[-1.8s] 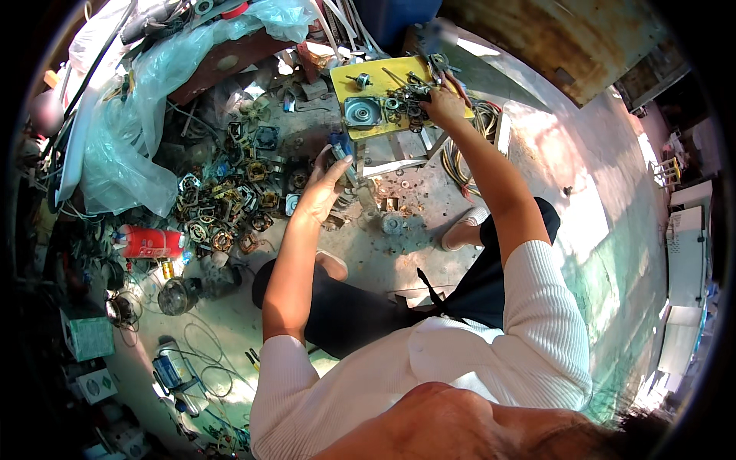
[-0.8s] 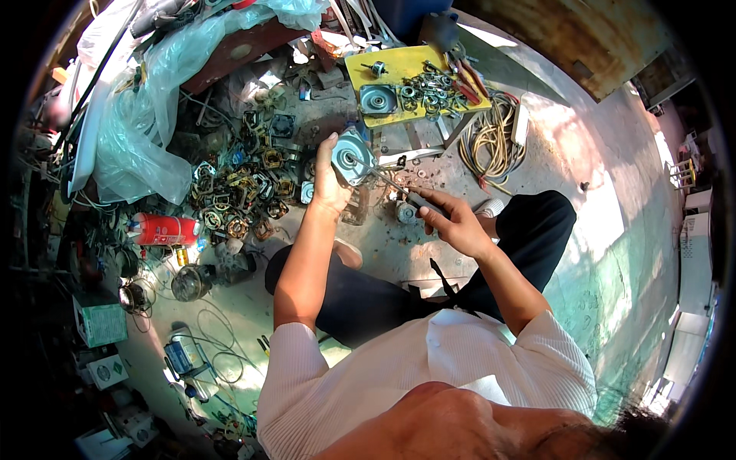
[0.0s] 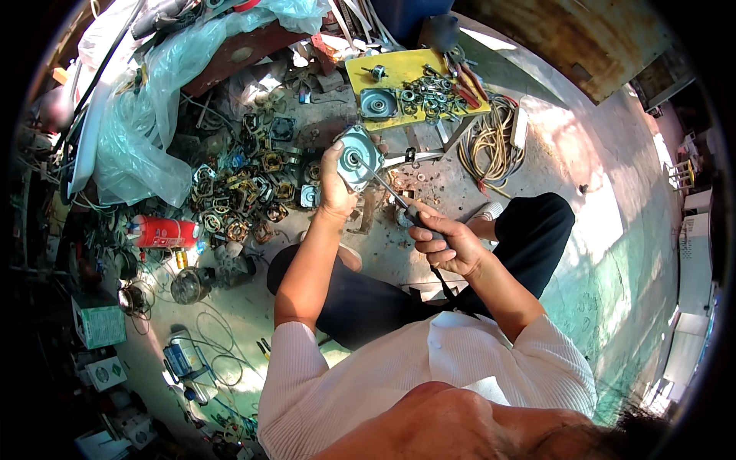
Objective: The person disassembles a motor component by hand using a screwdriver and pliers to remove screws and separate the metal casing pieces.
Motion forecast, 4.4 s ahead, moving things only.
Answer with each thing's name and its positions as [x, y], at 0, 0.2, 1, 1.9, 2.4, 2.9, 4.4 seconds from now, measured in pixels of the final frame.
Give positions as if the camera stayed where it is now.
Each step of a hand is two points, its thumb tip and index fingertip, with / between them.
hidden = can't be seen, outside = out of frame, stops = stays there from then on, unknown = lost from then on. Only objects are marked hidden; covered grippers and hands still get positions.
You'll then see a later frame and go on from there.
round grey metal motor end casing: [358, 159] [360, 155] [371, 164] [366, 150] [366, 149] [374, 138] [369, 140]
long black-handled screwdriver: [399, 200] [400, 195] [406, 194] [407, 191] [412, 195] [414, 184] [438, 117]
left hand: [336, 141]/[367, 131] [339, 138]/[368, 127] [357, 140]/[372, 144] [344, 128]/[372, 129] [340, 128]/[376, 127] [351, 114]/[382, 114] [341, 118]/[382, 117]
right hand: [426, 215]/[407, 203] [423, 209]/[404, 194] [419, 209]/[412, 184] [421, 203]/[410, 213] [433, 197]/[409, 209] [420, 192]/[411, 198] [462, 133]/[457, 114]

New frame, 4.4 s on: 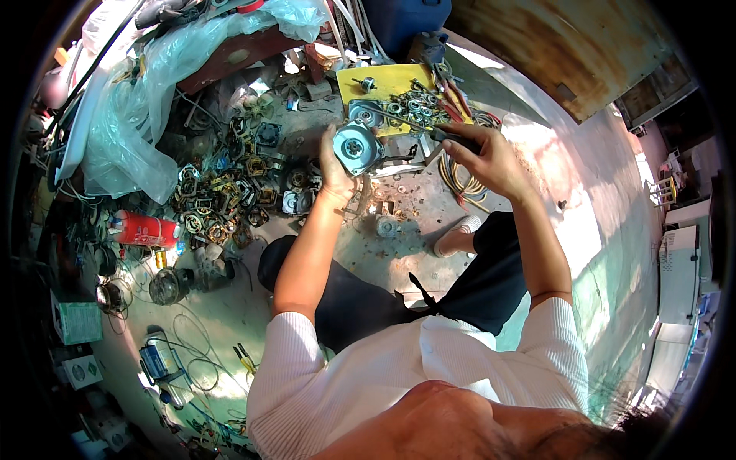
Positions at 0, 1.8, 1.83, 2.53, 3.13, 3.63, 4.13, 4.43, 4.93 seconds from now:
round grey metal motor end casing: [355, 148] [357, 151] [354, 149] [354, 148] [355, 149] [353, 147] [342, 151] [336, 154] [335, 153]
long black-handled screwdriver: [423, 129] [400, 182] [401, 183] [404, 188] [396, 194] [406, 183] [429, 149] [414, 156] [424, 133]
left hand: [329, 126]/[369, 127] [327, 131]/[364, 124] [325, 130]/[362, 123] [325, 130]/[362, 122] [327, 132]/[363, 123] [324, 131]/[357, 122] [316, 132]/[346, 130] [308, 135]/[339, 132] [306, 135]/[338, 131]
right hand: [445, 145]/[441, 127] [413, 205]/[412, 186] [414, 205]/[414, 185] [419, 210]/[420, 187] [405, 219]/[405, 189] [416, 214]/[414, 185] [434, 179]/[437, 154] [418, 177]/[421, 156] [434, 148]/[432, 135]

